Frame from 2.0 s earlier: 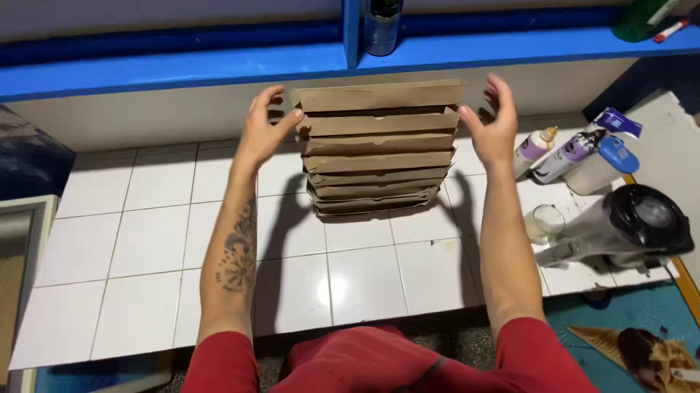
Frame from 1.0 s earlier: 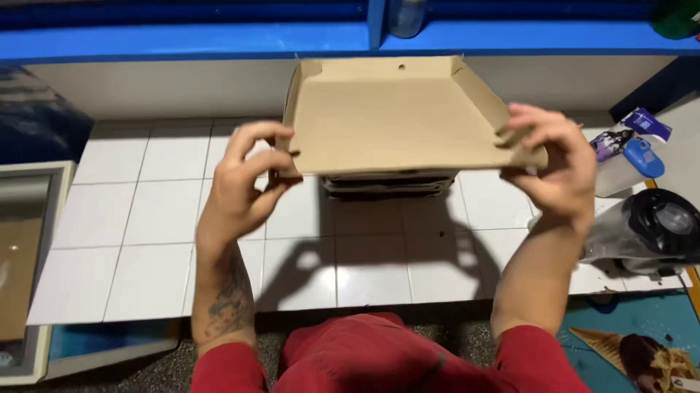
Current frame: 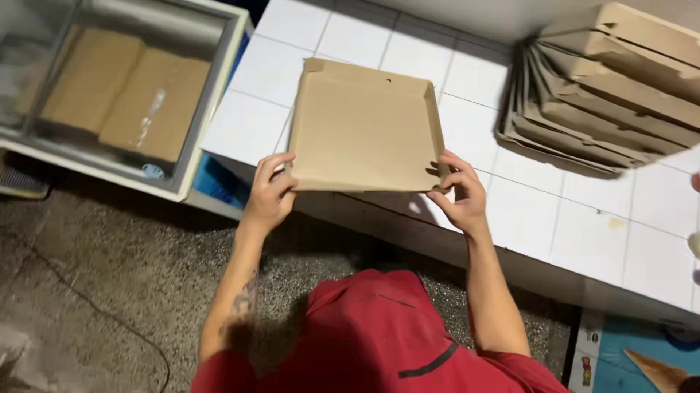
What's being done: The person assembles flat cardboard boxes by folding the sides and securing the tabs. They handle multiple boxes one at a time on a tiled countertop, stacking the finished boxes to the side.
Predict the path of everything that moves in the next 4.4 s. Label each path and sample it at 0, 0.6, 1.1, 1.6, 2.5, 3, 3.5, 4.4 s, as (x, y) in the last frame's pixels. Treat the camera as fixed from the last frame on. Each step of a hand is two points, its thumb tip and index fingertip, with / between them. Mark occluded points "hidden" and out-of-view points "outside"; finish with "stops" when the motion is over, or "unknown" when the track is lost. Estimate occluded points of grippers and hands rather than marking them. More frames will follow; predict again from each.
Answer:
brown cardboard box tray: (366, 129) (373, 85) (410, 60) (423, 51) (442, 42) (449, 65) (364, 145) (366, 143)
left hand: (295, 178)/(292, 184) (313, 134)/(312, 127) (350, 104)/(352, 98) (368, 86)/(366, 78) (360, 62)/(356, 66) (329, 65)/(344, 70) (298, 160)/(297, 143) (314, 141)/(311, 129)
right hand: (425, 191)/(442, 187) (399, 152)/(411, 149) (446, 131)/(451, 127) (466, 103)/(473, 99) (480, 86)/(481, 69) (485, 134)/(501, 109) (405, 207)/(412, 183) (407, 211)/(404, 197)

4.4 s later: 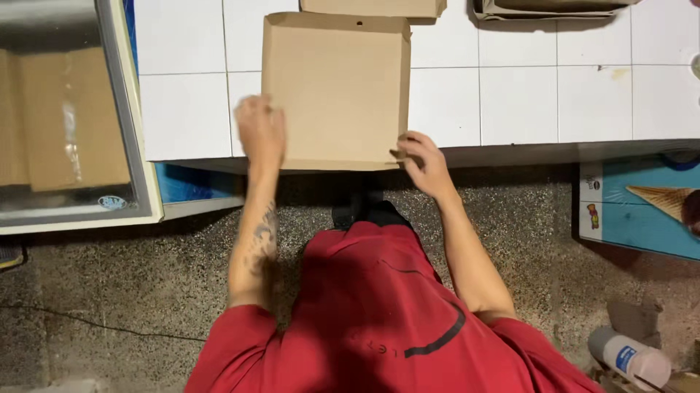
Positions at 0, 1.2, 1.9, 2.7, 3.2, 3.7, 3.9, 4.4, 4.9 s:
brown cardboard box tray: (336, 94) (341, 99) (357, 105) (358, 50) (360, 20) (366, 10) (368, 4) (367, 2) (363, 1)
brown cardboard box tray: (372, 7) outside outside outside stops
left hand: (276, 114)/(267, 100) (373, 170)/(376, 163) (394, 167)/(396, 163) (392, 121)/(395, 117) (402, 95)/(405, 85) (407, 78)/(406, 81) (408, 75)/(405, 77) (390, 81)/(393, 79) (394, 77)/(401, 74)
right hand: (407, 154)/(399, 140) outside (301, 6)/outside (432, 59)/(427, 51) (428, 91)/(425, 73) (426, 89)/(425, 89) (420, 79)/(419, 76) (413, 78)/(416, 77) (419, 74)/(420, 70)

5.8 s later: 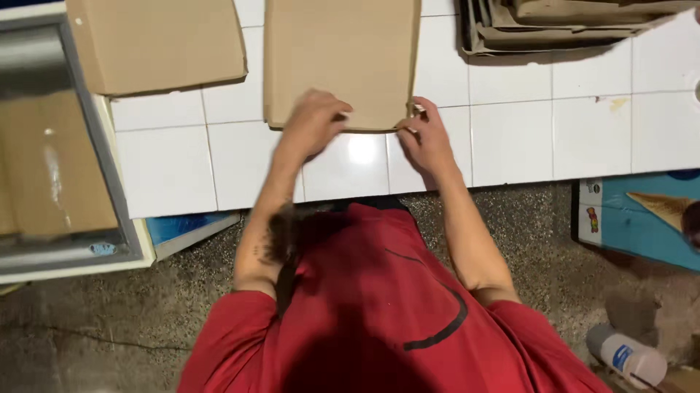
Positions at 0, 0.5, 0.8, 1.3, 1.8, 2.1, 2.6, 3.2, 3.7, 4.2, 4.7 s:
brown cardboard box tray: (341, 60) (355, 52) (364, 52) (375, 71) (329, 86) (325, 86) (328, 83) stops
left hand: (344, 126)/(353, 114) (294, 124)/(305, 111) (335, 136)/(338, 126) (362, 149)/(359, 148) (355, 169)/(354, 169) (371, 162)/(367, 166) (373, 156)/(376, 154) (376, 149)/(381, 148) (374, 144)/(379, 144) (374, 148)/(383, 143) (378, 147)/(390, 142)
right hand: (399, 133)/(400, 125) (401, 108)/(398, 97) (348, 142)/(347, 134) (383, 166)/(389, 159) (378, 169)/(382, 165) (396, 160)/(400, 158) (407, 155)/(408, 154) (408, 145)/(406, 145) (405, 148)/(407, 149) (403, 148)/(402, 149) (398, 146)/(398, 145)

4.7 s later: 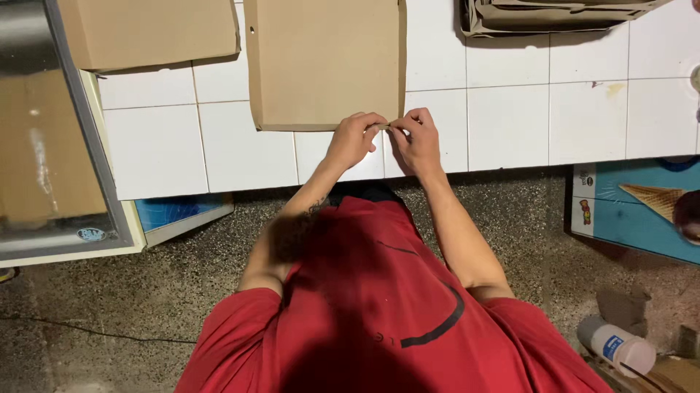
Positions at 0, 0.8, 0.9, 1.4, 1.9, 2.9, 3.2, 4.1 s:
brown cardboard box tray: (326, 59) (327, 57) (325, 57) (327, 60) (325, 59) (331, 48) (333, 47) (340, 34)
left hand: (373, 129)/(385, 124) (383, 130)/(392, 123) (389, 129)/(397, 122) (393, 127)/(401, 125) (392, 126)/(399, 124) (318, 123)/(319, 112) (296, 134)/(298, 117) (328, 127)/(330, 126)
right hand: (394, 129)/(393, 127) (400, 128)/(403, 108) (397, 130)/(403, 108) (400, 129)/(407, 117) (401, 127)/(403, 123) (400, 131)/(407, 111) (398, 128)/(398, 123) (366, 120)/(363, 103)

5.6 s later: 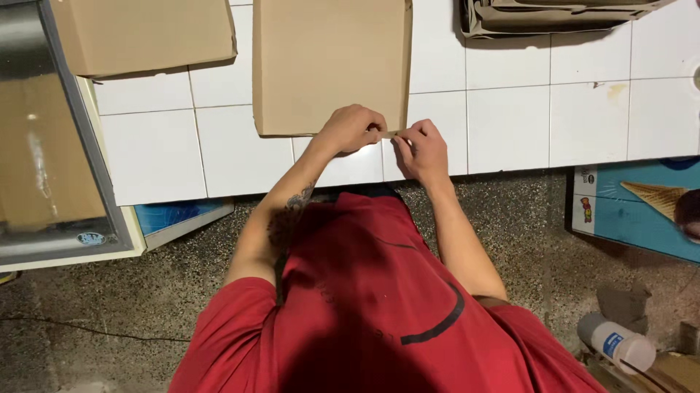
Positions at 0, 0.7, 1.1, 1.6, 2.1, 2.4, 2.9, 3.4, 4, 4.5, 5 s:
brown cardboard box tray: (331, 63) (330, 64) (330, 63) (328, 63) (328, 61) (327, 58) (336, 54) (343, 46) (355, 44) (322, 61) (319, 62)
left hand: (378, 139)/(380, 137) (378, 137)/(380, 139) (378, 139)/(383, 134) (379, 134)/(385, 130) (382, 133)/(392, 129) (366, 133)/(376, 127) (302, 147)/(305, 130) (328, 141)/(332, 142) (344, 125)/(345, 123) (372, 128)/(376, 126) (372, 129)/(385, 127)
right hand: (397, 136)/(399, 137) (406, 134)/(406, 136) (399, 135)/(400, 135) (411, 133)/(411, 127) (406, 129)/(399, 126) (401, 131)/(395, 128) (403, 120)/(407, 117) (387, 124)/(388, 109) (365, 149)/(363, 128) (397, 130)/(396, 127) (396, 125)/(395, 123)

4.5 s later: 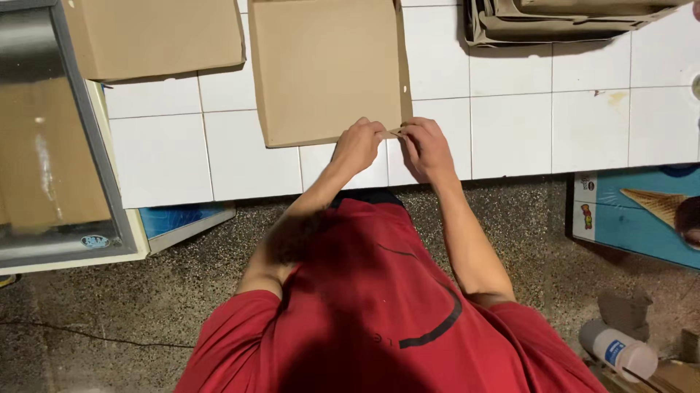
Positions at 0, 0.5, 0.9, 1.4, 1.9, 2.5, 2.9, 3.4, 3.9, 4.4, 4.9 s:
brown cardboard box tray: (330, 69) (328, 70) (328, 69) (348, 73) (347, 73) (349, 16) outside outside stops
brown cardboard box tray: (157, 36) (157, 36) (157, 36) (157, 36) (157, 36) (157, 36) (157, 36) outside (153, 16) (226, 129) (301, 164)
left hand: (379, 134)/(383, 132) (380, 135)/(393, 133) (378, 138)/(384, 137) (281, 141)/(276, 128) (289, 153)/(280, 134) (282, 91)/(278, 78) (279, 49)/(276, 38) (232, 63)/(232, 49) (222, 82)/(225, 76) (303, 183)/(308, 182) (375, 200)/(379, 201)
right hand: (404, 136)/(402, 134) (403, 131)/(402, 129) (397, 139)/(399, 126) (405, 148)/(412, 131) (413, 137)/(419, 122) (419, 78)/(420, 76) (422, 32)/(420, 33) (411, 65)/(413, 61) (353, 118)/(350, 113) (341, 161)/(336, 148) (387, 202)/(391, 199)

